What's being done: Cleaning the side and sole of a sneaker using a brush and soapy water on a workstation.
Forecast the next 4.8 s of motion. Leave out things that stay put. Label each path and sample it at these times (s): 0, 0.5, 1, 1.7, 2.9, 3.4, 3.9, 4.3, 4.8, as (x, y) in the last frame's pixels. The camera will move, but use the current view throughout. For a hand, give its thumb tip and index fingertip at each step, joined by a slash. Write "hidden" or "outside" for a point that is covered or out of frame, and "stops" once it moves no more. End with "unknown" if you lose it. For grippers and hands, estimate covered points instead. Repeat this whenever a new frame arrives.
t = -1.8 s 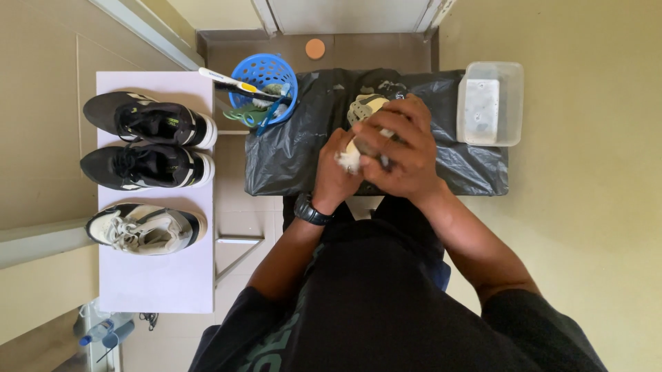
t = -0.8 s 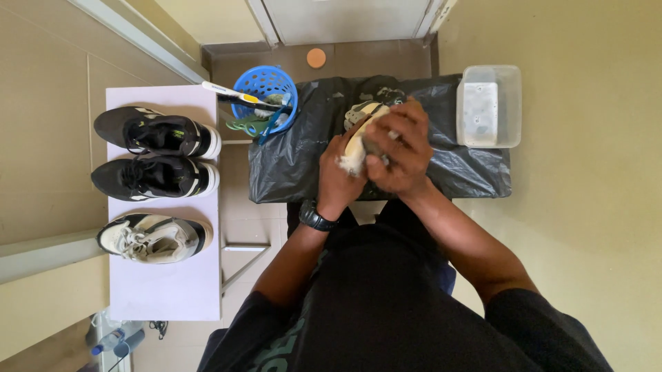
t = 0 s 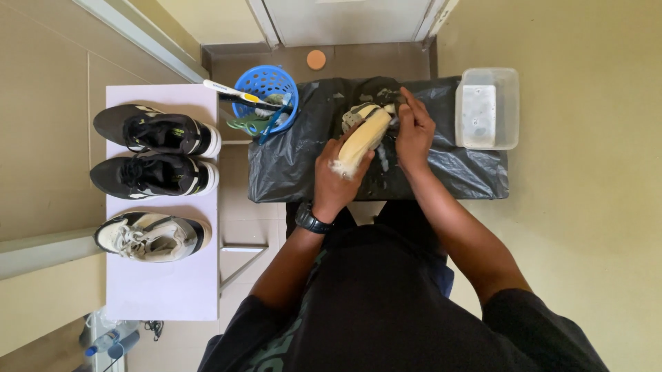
wooden scrub brush: (400, 107) (388, 127) (369, 158) (401, 104) (404, 103) (369, 162) (373, 140) (401, 104) (379, 138)
left hand: (377, 148)/(357, 123) (378, 152)/(361, 121) (370, 147)/(362, 126) (377, 151)/(357, 121) (377, 151)/(359, 125) (369, 159)/(357, 137) (370, 159)/(360, 143) (378, 154)/(361, 126) (373, 160)/(359, 133)
right hand: (405, 104)/(405, 88) (381, 136)/(386, 108) (352, 179)/(348, 149) (408, 105)/(405, 85) (409, 103)/(398, 96) (352, 166)/(343, 145) (365, 145)/(356, 124) (409, 98)/(396, 87) (369, 145)/(361, 119)

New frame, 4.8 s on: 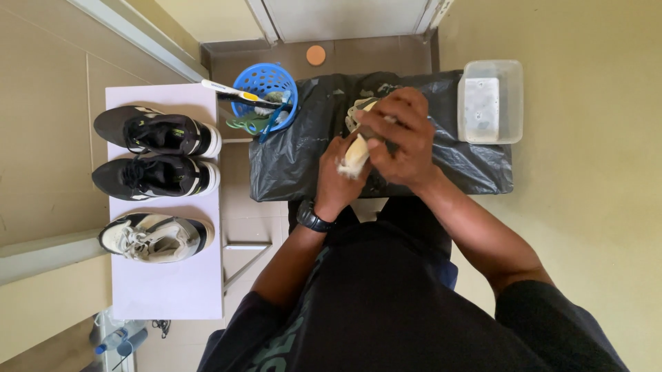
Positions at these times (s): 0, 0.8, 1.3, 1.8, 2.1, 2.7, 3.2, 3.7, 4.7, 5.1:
wooden scrub brush: (376, 134) (398, 103) (379, 126) (364, 156) (389, 102) (378, 126) (362, 159) (395, 101) (383, 113) (393, 105)
right hand: (366, 142)/(358, 115) (404, 100)/(393, 88) (375, 133)/(367, 104) (350, 165)/(335, 138) (394, 105)/(386, 87) (374, 134)/(364, 107) (347, 166)/(339, 146) (402, 97)/(391, 87) (389, 110)/(375, 90) (400, 98)/(391, 85)

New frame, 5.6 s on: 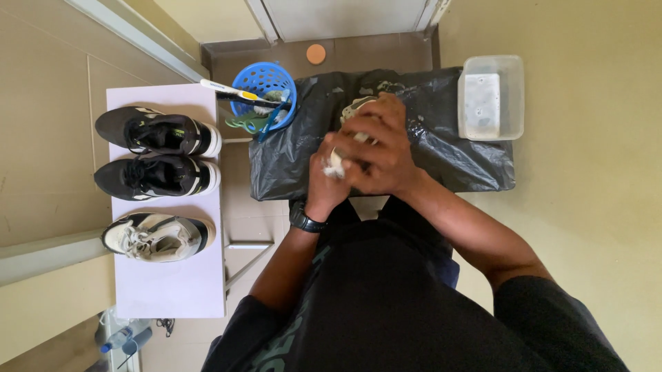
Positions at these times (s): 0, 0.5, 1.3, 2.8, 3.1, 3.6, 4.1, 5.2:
cream and black sneaker: (355, 124) (351, 135) (345, 146) (346, 136) (348, 136) (345, 141) (347, 135) (349, 134)
wooden scrub brush: (354, 158) (366, 152) (398, 103) (349, 149) (320, 175) (383, 121) (347, 158) (388, 117)
left hand: (357, 149)/(345, 135) (366, 153)/(347, 137) (334, 182)/(307, 158) (334, 183)/(318, 150) (327, 181)/(315, 149) (336, 183)/(317, 147) stops
right hand: (355, 142)/(350, 128) (354, 154)/(341, 130) (399, 105)/(401, 85) (352, 165)/(347, 144) (322, 189)/(318, 166) (379, 134)/(380, 112) (342, 170)/(339, 151) (384, 127)/(383, 113)

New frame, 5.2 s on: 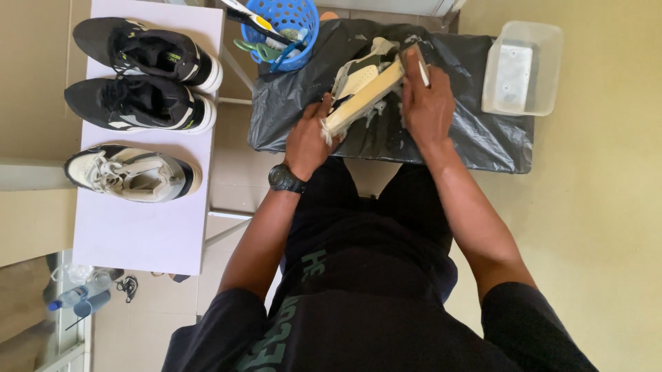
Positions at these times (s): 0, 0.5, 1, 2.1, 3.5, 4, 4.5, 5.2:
wooden scrub brush: (415, 65) (353, 118) (392, 84) (350, 107) (349, 99) (419, 54) (377, 92) (411, 63)
right hand: (407, 80)/(412, 58) (350, 132)/(348, 108) (387, 100)/(390, 73) (349, 120)/(347, 93) (351, 114)/(350, 88) (410, 71)/(417, 46) (370, 106)/(373, 81) (404, 78)/(409, 53)

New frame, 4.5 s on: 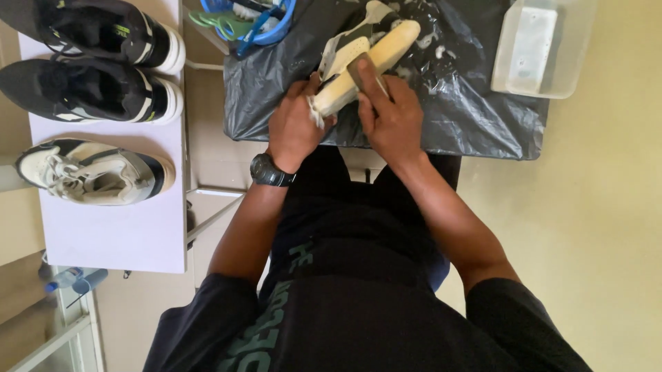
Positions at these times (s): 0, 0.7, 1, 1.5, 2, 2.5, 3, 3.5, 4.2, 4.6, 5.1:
wooden scrub brush: (368, 79) (411, 39) (422, 34) (358, 81) (346, 84) (431, 22) (350, 91) (374, 66) (394, 52) (333, 100) (402, 43)
right hand: (361, 95)/(363, 66) (402, 57)/(408, 26) (412, 50)/(419, 18) (352, 97)/(349, 70) (348, 101)/(345, 70) (419, 39)/(427, 6) (344, 108)/(342, 80) (368, 84)/(370, 54) (385, 70)/(390, 38) (330, 116)/(326, 86) (393, 61)/(394, 30)

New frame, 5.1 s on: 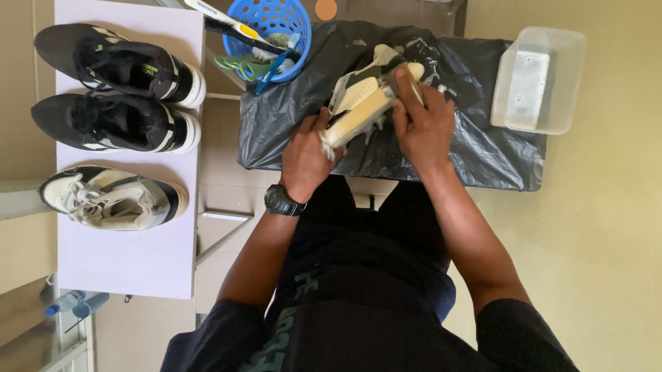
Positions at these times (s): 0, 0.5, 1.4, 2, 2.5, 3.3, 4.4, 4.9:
cream and black sneaker: (366, 95) (369, 90) (369, 96) (374, 93) (366, 94) (375, 95) (373, 95) (382, 100)
wooden scrub brush: (405, 85) (373, 114) (425, 75) (359, 132) (402, 88) (351, 150) (367, 136) (543, 89)
left hand: (343, 154)/(326, 110) (343, 154)/(325, 110) (344, 156)/(327, 111) (342, 155)/(327, 112) (343, 156)/(327, 111) (339, 156)/(327, 112) (341, 152)/(328, 112) (338, 144)/(345, 115)
right hand: (397, 100)/(399, 74) (369, 127)/(367, 103) (417, 90)/(424, 64) (354, 147)/(353, 121) (398, 106)/(401, 78) (347, 159)/(343, 134) (364, 149)/(364, 126) (531, 104)/(555, 78)

